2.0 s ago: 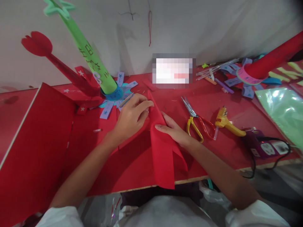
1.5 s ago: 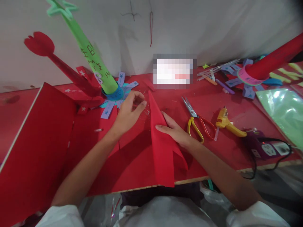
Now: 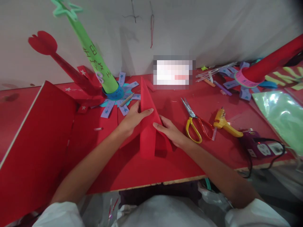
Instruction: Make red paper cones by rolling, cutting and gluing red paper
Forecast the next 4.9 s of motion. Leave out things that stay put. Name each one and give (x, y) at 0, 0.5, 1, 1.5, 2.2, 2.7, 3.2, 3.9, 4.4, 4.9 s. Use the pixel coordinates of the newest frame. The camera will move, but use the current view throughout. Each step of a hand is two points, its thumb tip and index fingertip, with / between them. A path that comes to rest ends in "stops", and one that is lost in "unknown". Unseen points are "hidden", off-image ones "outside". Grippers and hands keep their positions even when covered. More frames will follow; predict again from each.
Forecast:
red paper cone: (149, 120) (152, 117) (154, 117) (158, 120) (159, 120) (161, 118) (160, 119) (159, 118) (156, 117) (152, 114)
left hand: (154, 109)/(150, 103) (158, 114)/(152, 106) (157, 117)/(152, 109) (159, 122)/(156, 112) (157, 121)/(155, 109) (152, 121)/(152, 111) (158, 123)/(156, 111) (160, 125)/(158, 109) (157, 121)/(154, 105) (154, 119)/(150, 103)
right hand: (152, 122)/(149, 118) (155, 119)/(155, 117) (157, 118)/(157, 117) (155, 120)/(156, 118) (157, 119)/(158, 117) (159, 118)/(160, 116) (159, 118)/(160, 116) (157, 120)/(157, 118) (155, 123)/(155, 120) (157, 121)/(163, 125)

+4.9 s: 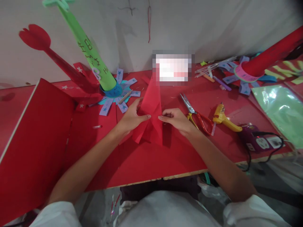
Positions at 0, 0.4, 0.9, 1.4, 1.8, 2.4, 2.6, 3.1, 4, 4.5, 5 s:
red paper cone: (151, 110) (151, 115) (146, 120) (149, 117) (147, 119) stops
scissors with yellow and red handles: (193, 114) (193, 114) (193, 114) (193, 114) (193, 114) (193, 114) (193, 114) (193, 114) (190, 116) (187, 113) (194, 105)
left hand: (152, 115)/(149, 100) (150, 118)/(148, 100) (143, 122)/(151, 103) (146, 126)/(146, 117) (143, 132)/(143, 120) (142, 131)/(140, 119) (143, 132)/(142, 120) (141, 135)/(144, 126) stops
right hand: (156, 117)/(161, 121) (156, 116)/(164, 129) (145, 132)/(143, 121) (147, 135)/(145, 120) (147, 129)/(143, 117) (146, 129)/(141, 116) (146, 130)/(141, 116) (164, 121)/(162, 118) (191, 124)/(200, 121) (190, 124)/(197, 122) (190, 123)/(196, 116)

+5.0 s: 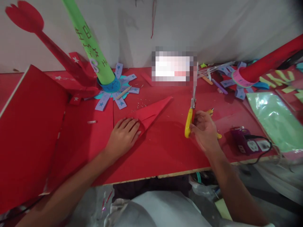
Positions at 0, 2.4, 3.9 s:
red paper cone: (145, 117) (148, 63) (124, 23)
scissors with yellow and red handles: (193, 106) (188, 108) (172, 105)
left hand: (138, 131)/(140, 124) (137, 67)/(129, 64) (107, 40)/(104, 44)
right hand: (187, 123)/(193, 116) (173, 104)/(172, 108) (169, 117)/(160, 120)

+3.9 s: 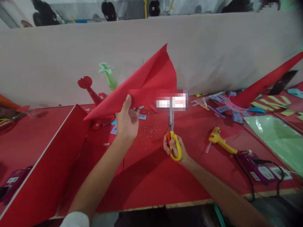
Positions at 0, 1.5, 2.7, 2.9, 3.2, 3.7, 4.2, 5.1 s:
red paper cone: (140, 87) (162, 98) (163, 103) (163, 103) (163, 103) (162, 103) (165, 106) (163, 108)
scissors with yellow and red handles: (171, 131) (168, 136) (169, 134) (169, 134) (169, 134) (168, 134) (171, 132) (171, 132)
left hand: (130, 96)/(127, 96) (155, 103)/(152, 102) (159, 106)/(155, 106) (159, 106)/(155, 108) (160, 106)/(156, 108) (160, 106)/(155, 108) (163, 109)/(159, 111) (164, 110)/(160, 112)
right hand: (171, 140)/(165, 142) (161, 144)/(163, 145) (162, 141)/(163, 142) (164, 141)/(164, 145) (161, 142)/(165, 145) (162, 141)/(164, 144) (166, 139)/(164, 142) (165, 137)/(164, 141)

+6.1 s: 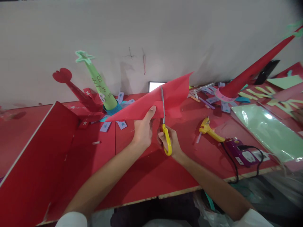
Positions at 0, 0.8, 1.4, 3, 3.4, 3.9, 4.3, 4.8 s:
red paper cone: (152, 103) (152, 104) (135, 103) (147, 120) (154, 119) (145, 119) (151, 139) (153, 142)
scissors with yellow and red handles: (164, 124) (165, 123) (165, 123) (170, 121) (172, 118) (174, 116) (169, 119) (171, 118)
left hand: (155, 104)/(151, 107) (159, 106)/(152, 108) (148, 100)/(146, 104) (152, 132)/(153, 127) (162, 128)/(163, 120) (148, 108)/(149, 105) (145, 106)/(143, 103) (137, 127)/(151, 123)
right hand: (157, 131)/(160, 135) (160, 129)/(160, 134) (159, 130)/(162, 134) (159, 127)/(163, 127) (158, 125)/(166, 124) (164, 122)/(168, 124) (159, 125)/(165, 127) (161, 124)/(166, 126)

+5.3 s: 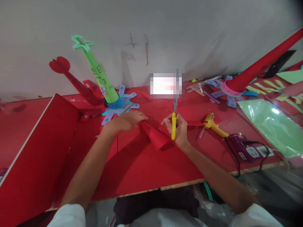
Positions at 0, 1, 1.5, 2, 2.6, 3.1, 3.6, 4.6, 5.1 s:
red paper cone: (155, 134) (155, 131) (145, 126) (146, 122) (146, 110) (152, 111) (161, 116) stops
scissors with yellow and red handles: (174, 112) (169, 113) (160, 113) (157, 116) (153, 122) stops
right hand: (163, 118)/(169, 121) (160, 119)/(165, 122) (160, 123)/(164, 123) (160, 126)/(161, 124) (160, 123)/(159, 118) (164, 123)/(159, 114) (164, 121)/(161, 115) (169, 122)/(164, 109) (169, 123)/(165, 110)

